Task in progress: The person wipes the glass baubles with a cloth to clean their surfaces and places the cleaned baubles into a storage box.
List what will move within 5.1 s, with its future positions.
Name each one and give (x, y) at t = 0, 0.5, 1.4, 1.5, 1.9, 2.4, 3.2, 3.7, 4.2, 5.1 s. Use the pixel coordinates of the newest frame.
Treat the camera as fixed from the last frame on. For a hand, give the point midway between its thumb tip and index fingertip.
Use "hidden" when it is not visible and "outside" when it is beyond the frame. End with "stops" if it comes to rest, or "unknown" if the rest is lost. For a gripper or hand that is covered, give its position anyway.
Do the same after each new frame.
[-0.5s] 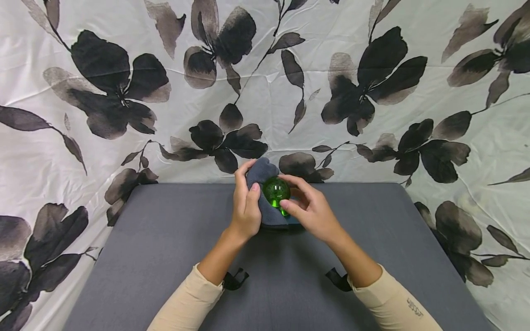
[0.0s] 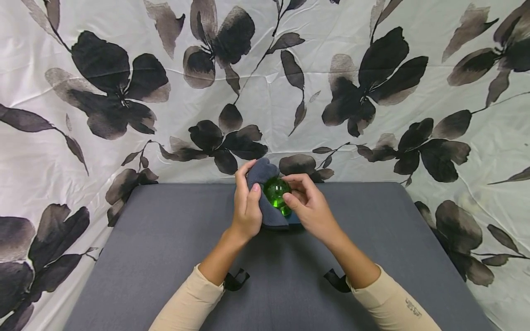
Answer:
right hand: (287, 186) (284, 192) (287, 195) (286, 194) (286, 194) (286, 194) (282, 198) (284, 200) (278, 199) (280, 193)

